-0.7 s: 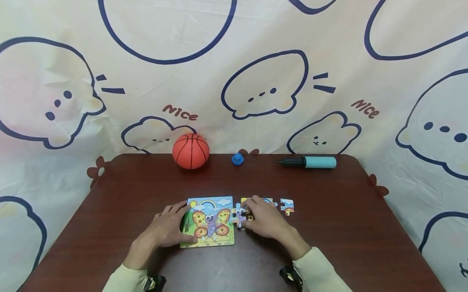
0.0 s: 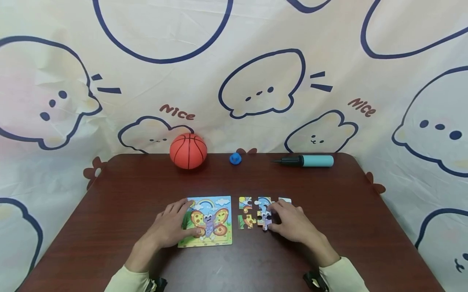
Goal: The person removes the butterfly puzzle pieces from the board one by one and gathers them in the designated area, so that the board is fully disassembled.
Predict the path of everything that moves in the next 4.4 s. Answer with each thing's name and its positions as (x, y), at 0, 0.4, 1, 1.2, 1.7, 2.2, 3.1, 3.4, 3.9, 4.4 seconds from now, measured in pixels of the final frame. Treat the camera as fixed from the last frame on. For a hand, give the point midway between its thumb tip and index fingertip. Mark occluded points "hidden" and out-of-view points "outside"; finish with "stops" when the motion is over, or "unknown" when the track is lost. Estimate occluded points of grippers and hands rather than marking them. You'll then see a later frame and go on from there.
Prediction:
puzzle edge piece with yellow wing: (223, 217) (223, 217) (223, 217) (223, 217) (223, 217) (223, 217) (223, 217) (223, 215) (235, 212) (253, 212)
left hand: (193, 216) (200, 220) (200, 225) stops
right hand: (261, 219) (266, 221) (266, 222) (265, 221) (242, 221) (216, 219) (218, 216) (219, 214) (230, 209) (249, 207)

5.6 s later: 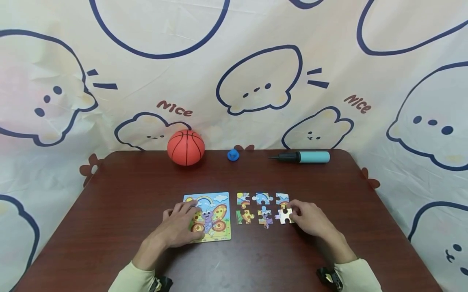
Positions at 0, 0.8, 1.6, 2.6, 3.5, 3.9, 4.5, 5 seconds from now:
green corner puzzle piece: hidden (189, 235) (189, 235) (189, 235) (190, 233) (191, 233) (207, 225) (233, 226)
left hand: (198, 222) (193, 217) (186, 219) stops
right hand: (284, 212) (274, 212) (225, 222) (191, 231) (191, 232) (193, 233) (207, 225) (233, 227)

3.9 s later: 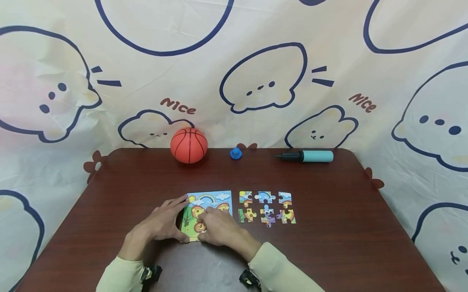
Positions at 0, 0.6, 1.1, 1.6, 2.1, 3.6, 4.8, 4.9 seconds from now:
green corner puzzle piece: (193, 230) (209, 223) (235, 224) (247, 232) (248, 236) hidden hidden hidden
right hand: (195, 230) (209, 223) (235, 225) (247, 233) (248, 235) (208, 227) stops

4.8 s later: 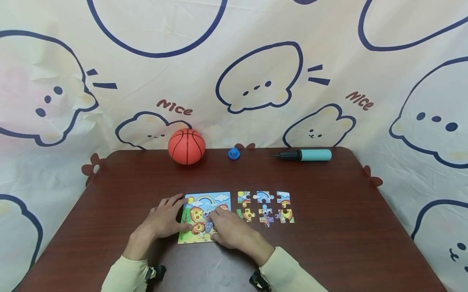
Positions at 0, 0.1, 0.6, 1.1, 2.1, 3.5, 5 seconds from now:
puzzle piece with butterfly tail: (205, 232) (206, 232) (207, 230) (218, 227) (256, 230) (263, 235) (269, 236)
right hand: (205, 228) (205, 229) (206, 228) (218, 226) (254, 230) (250, 231) (215, 227)

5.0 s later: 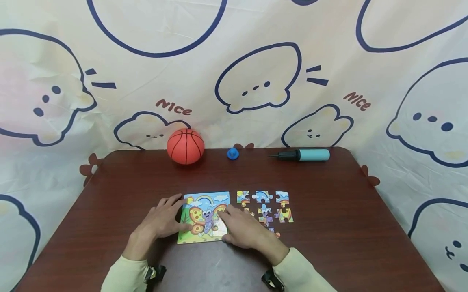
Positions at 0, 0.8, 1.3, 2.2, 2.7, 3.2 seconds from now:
corner puzzle piece with orange wing: (219, 230) (220, 226) (234, 223) (274, 225) (287, 233) hidden
right hand: (214, 227) (216, 224) (228, 222) (270, 226) (281, 231) unknown

